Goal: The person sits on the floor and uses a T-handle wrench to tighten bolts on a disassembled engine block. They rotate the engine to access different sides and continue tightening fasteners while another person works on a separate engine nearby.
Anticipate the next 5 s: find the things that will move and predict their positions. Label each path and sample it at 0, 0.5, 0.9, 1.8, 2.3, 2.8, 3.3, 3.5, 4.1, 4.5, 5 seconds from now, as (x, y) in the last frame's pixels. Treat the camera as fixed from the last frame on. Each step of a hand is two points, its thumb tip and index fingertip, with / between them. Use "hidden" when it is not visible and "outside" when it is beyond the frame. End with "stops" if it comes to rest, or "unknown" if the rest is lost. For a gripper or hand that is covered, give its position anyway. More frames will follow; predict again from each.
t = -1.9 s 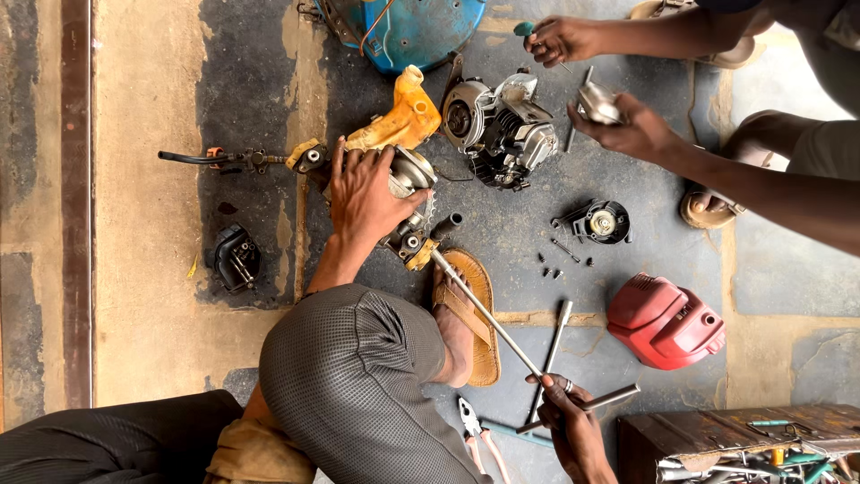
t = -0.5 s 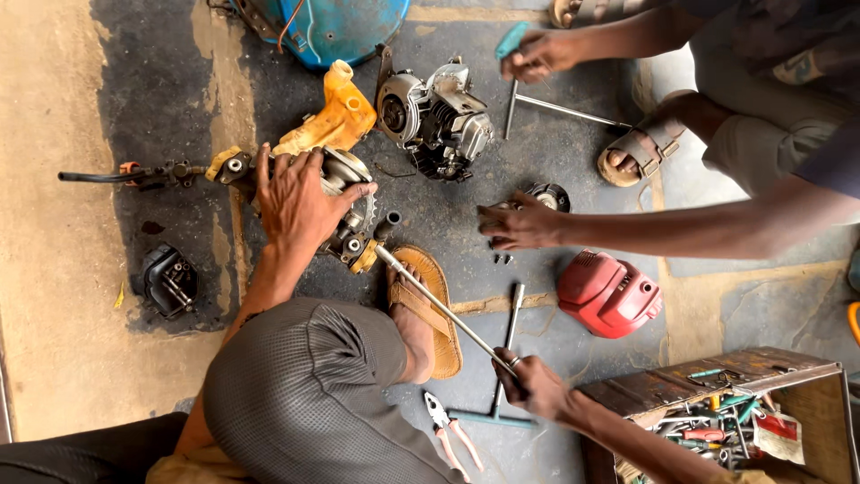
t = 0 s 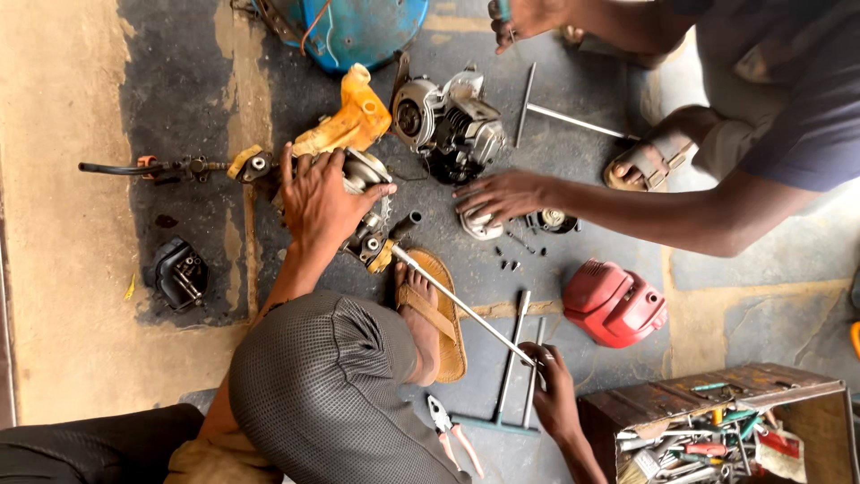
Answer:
long steel T-handle socket wrench: (477, 319) (479, 295) (486, 308) (486, 292) (485, 290) (482, 284) (494, 286) (497, 284) (496, 279) (492, 273) (492, 282)
left hand: (392, 190)/(335, 148) (392, 191)/(335, 152) (388, 182)/(327, 140) (386, 185)/(325, 150) (379, 180)/(322, 142) (445, 203)/(446, 188) (531, 325)/(528, 311) (537, 319)/(526, 308) (542, 312)/(531, 302) (535, 314)/(526, 302) (535, 301)/(518, 295)
right hand: (535, 375)/(520, 343) (539, 315)/(537, 318) (519, 343)/(515, 337) (553, 321)/(547, 298) (554, 335)/(554, 314) (553, 321)/(544, 310) (583, 341)/(590, 313) (572, 324)/(562, 312) (589, 316)/(565, 309) (571, 343)/(558, 336) (585, 303)/(567, 296)

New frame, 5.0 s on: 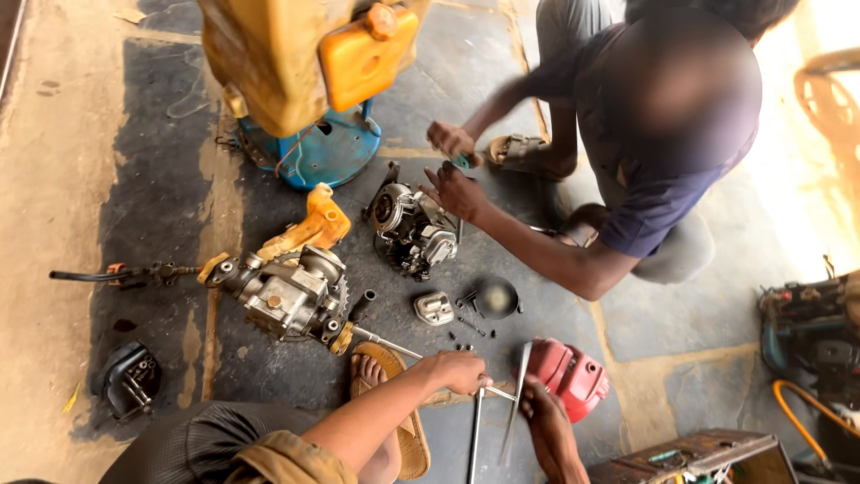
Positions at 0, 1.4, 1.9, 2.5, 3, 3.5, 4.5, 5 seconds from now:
long steel T-handle socket wrench: (450, 370) (441, 372) (445, 373) (445, 373) (446, 369) (448, 370) (476, 379) (458, 371)
left hand: (491, 386)/(475, 383) (475, 381)/(451, 389) (472, 373)/(450, 372) (471, 373)/(445, 378) (471, 370)/(447, 369) (471, 369)/(443, 374) (475, 369)/(460, 367) (472, 367)/(457, 364)
right hand: (534, 383)/(519, 378) (506, 414)/(500, 406) (532, 406)/(509, 415) (534, 413)/(532, 415) (510, 410)/(506, 396) (536, 410)/(540, 406) (539, 401)/(511, 414) (550, 420)/(554, 411)

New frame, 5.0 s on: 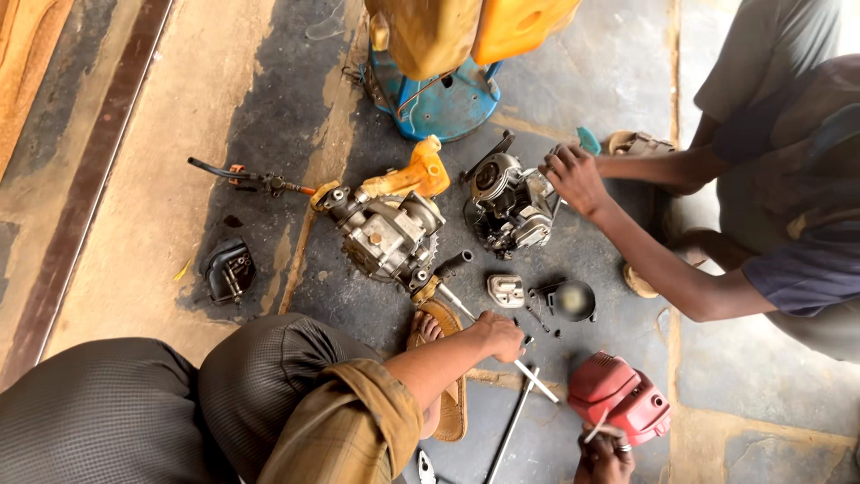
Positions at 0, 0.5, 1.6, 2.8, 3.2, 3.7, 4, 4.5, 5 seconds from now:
long steel T-handle socket wrench: (508, 352) (505, 352) (492, 374) (478, 367) (466, 370) (468, 378) (473, 376) (470, 392) (475, 374)
left hand: (523, 353)/(506, 346) (517, 349)/(494, 352) (505, 390)/(481, 384) (503, 245)/(485, 233) (423, 234)/(410, 186) (428, 220)/(414, 187) (429, 223)/(416, 190) (427, 223)/(417, 186) (423, 221)/(407, 190)
right hand: (592, 426)/(599, 420) (592, 393)/(565, 379) (527, 412)/(519, 406) (527, 415)/(525, 417) (512, 412)/(497, 413) (525, 422)/(531, 437) (536, 424)/(538, 447) (493, 435)/(490, 429) (525, 426)/(532, 402)

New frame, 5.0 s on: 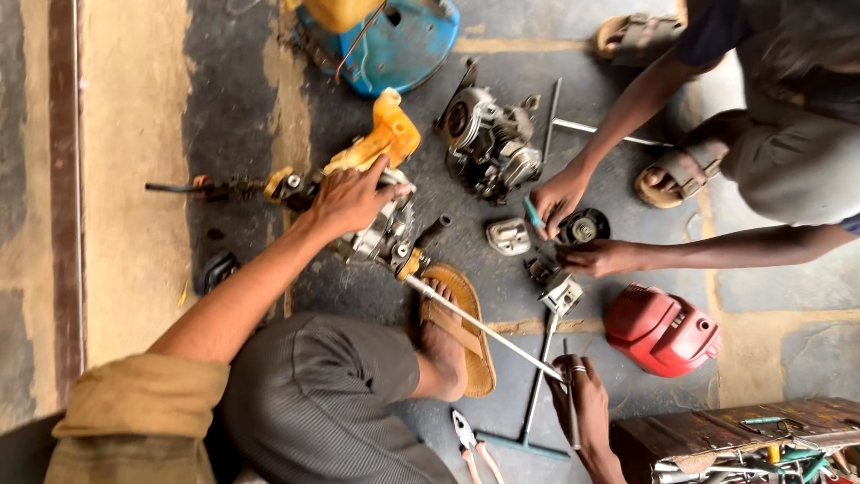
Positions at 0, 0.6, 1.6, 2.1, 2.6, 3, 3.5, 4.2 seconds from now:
long steel T-handle socket wrench: (497, 337) (512, 319) (508, 307) (508, 313) (502, 289) (509, 292) (514, 292) (519, 298)
left hand: (402, 189)/(380, 157) (396, 180)/(374, 148) (383, 171)/(357, 140) (409, 186)/(408, 144) (544, 326)/(538, 316) (550, 325)/(544, 314) (569, 321)/(550, 311) (563, 331)/(541, 317)
right hand: (558, 382)/(562, 356) (586, 331)/(586, 346) (592, 332)/(612, 290) (587, 373)/(543, 334) (580, 340)/(584, 308) (582, 344)/(581, 339) (622, 322)/(581, 324) (642, 328)/(592, 321)

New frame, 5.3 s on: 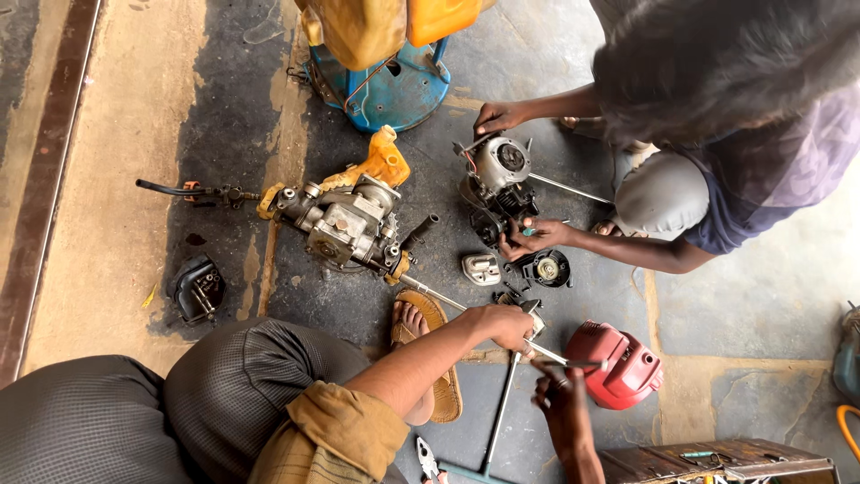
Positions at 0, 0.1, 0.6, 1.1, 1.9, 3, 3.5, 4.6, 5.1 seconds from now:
left hand: (529, 358)/(513, 346) (527, 359)/(511, 346) (505, 360)/(496, 345) (509, 361)/(502, 347) (515, 360)/(509, 340) (514, 357)/(505, 342) (506, 356)/(499, 342) (505, 348)/(498, 335) (498, 349)/(495, 338)
right hand: (579, 365)/(535, 365) (595, 361)/(552, 356) (537, 293)/(549, 289) (481, 261)/(503, 224) (545, 310)/(557, 295) (585, 376)/(556, 378) (561, 368)/(544, 373) (577, 382)/(581, 379) (549, 360)/(532, 362)

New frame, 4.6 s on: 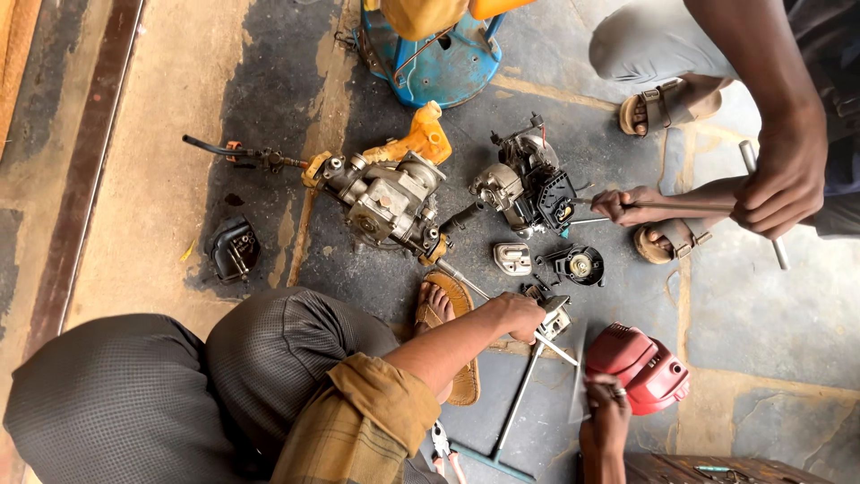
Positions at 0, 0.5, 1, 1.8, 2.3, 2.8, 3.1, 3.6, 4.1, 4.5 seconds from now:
long steel T-handle socket wrench: (521, 320) (524, 327) (514, 320) (517, 323) (514, 324) (513, 324) (513, 328) (521, 355) (521, 392) (521, 392)
left hand: (528, 345)/(522, 331) (521, 345)/(518, 334) (513, 340)/(506, 326) (517, 338)/(512, 324) (515, 338)/(511, 328) (515, 332)/(515, 326) (513, 332)/(514, 327) (494, 282)/(493, 281) (446, 259)/(450, 261) (445, 248)/(456, 252)
right hand: (599, 385)/(603, 383) (574, 360)/(556, 361) (586, 373)/(567, 373) (583, 379)/(569, 377) (585, 363)/(557, 378) (590, 382)/(569, 373) (564, 360)/(545, 350) (609, 401)/(593, 397) (551, 209)/(519, 210) (541, 187)/(501, 203)

